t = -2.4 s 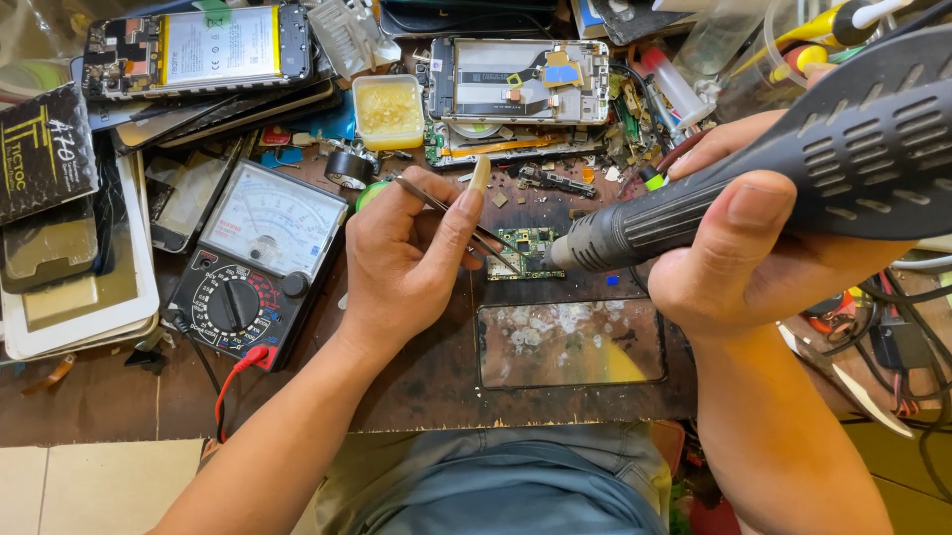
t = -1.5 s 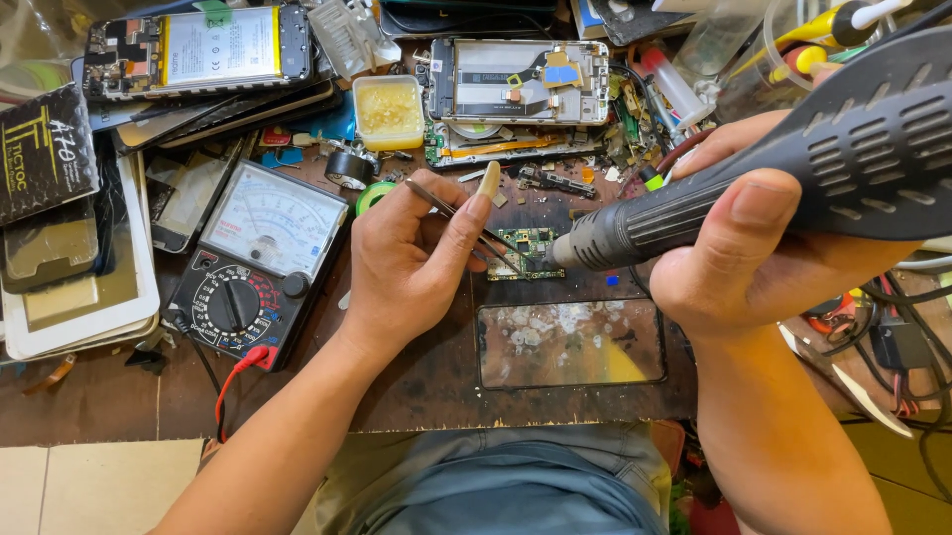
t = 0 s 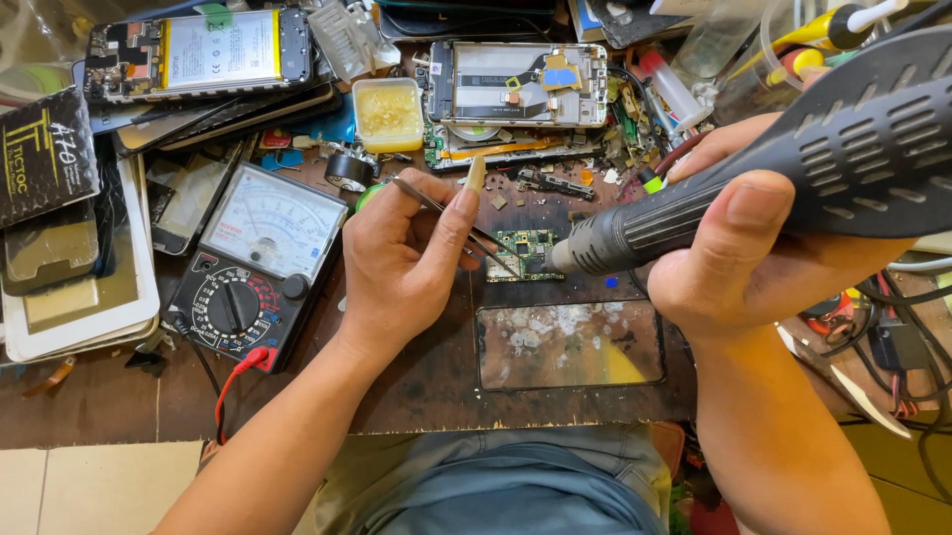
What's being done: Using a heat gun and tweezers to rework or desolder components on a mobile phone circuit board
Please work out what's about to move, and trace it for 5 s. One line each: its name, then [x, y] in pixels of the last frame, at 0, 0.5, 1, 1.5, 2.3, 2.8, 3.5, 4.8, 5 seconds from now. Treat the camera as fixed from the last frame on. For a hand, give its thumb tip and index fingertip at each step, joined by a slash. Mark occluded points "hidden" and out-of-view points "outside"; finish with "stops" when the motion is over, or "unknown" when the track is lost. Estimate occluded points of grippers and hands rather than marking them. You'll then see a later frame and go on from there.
metal tweezers: [457, 224] [459, 224] [460, 224] [461, 224] [461, 225] [460, 225] [461, 224] [439, 219] [438, 214]
left hand: [468, 197]/[458, 218] [471, 199]/[461, 218] [471, 196]/[464, 216] [473, 198]/[466, 217] [476, 198]/[466, 218] [473, 199]/[466, 219] [475, 198]/[464, 218] [439, 183]/[434, 207] [437, 182]/[432, 206]
right hand: [760, 185]/[903, 115] [747, 183]/[878, 101] [750, 186]/[920, 125] [751, 185]/[918, 130] [756, 184]/[919, 126] [754, 184]/[919, 134] [754, 185]/[920, 134] [749, 194]/[877, 94] [741, 195]/[897, 109]

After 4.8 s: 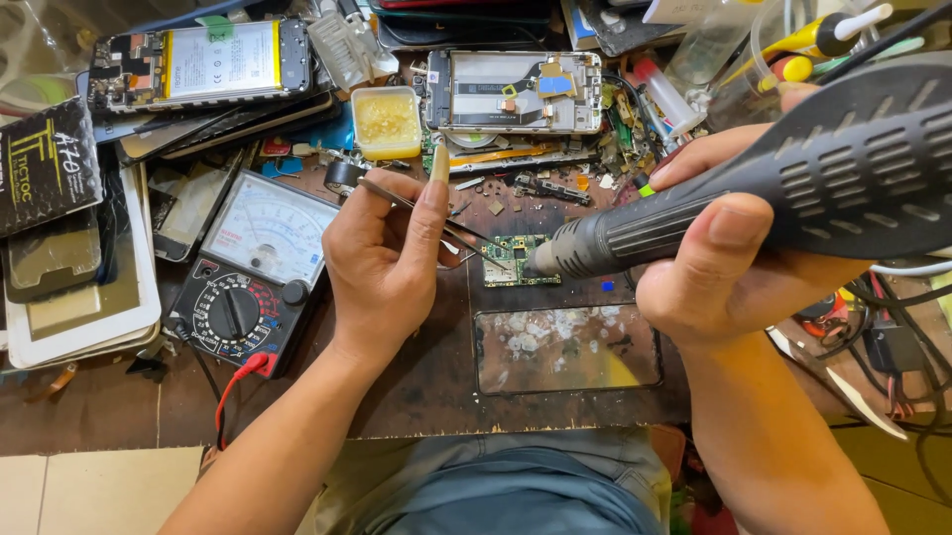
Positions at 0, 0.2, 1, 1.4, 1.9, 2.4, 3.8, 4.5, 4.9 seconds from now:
metal tweezers: [436, 224] [435, 220] [451, 228] stops
left hand: [436, 190]/[431, 213] [434, 189]/[429, 213] [458, 200]/[451, 218] stops
right hand: [737, 199]/[860, 102] [730, 200]/[878, 116] [730, 190]/[892, 118] [733, 193]/[863, 101] [736, 193]/[890, 118] [732, 194]/[888, 126] [733, 193]/[839, 97] [746, 194]/[874, 111] [729, 196]/[859, 106]

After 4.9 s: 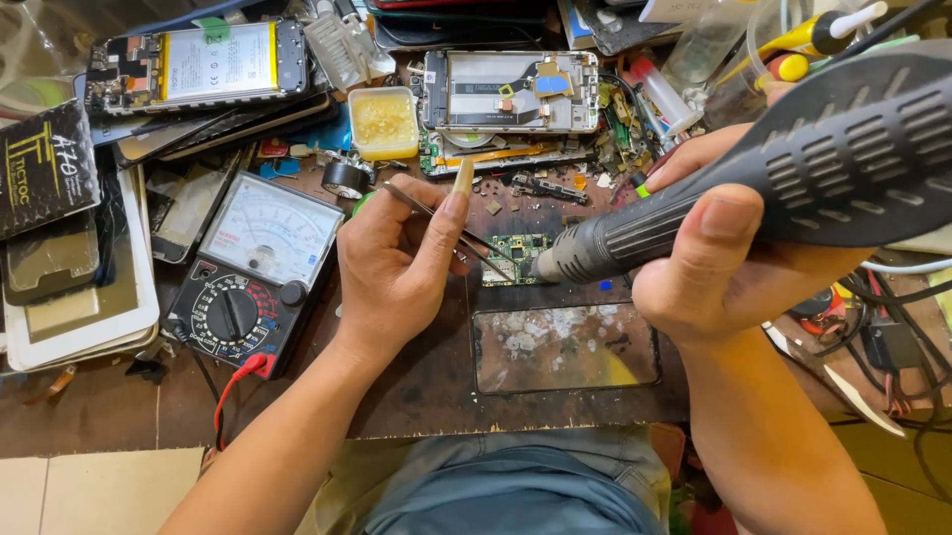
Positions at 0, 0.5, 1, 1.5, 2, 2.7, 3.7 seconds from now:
right hand: [723, 195]/[851, 105] [737, 195]/[886, 113] [737, 187]/[884, 110] [733, 183]/[873, 95] [734, 187]/[889, 119] [737, 189]/[896, 123] [734, 187]/[874, 101]

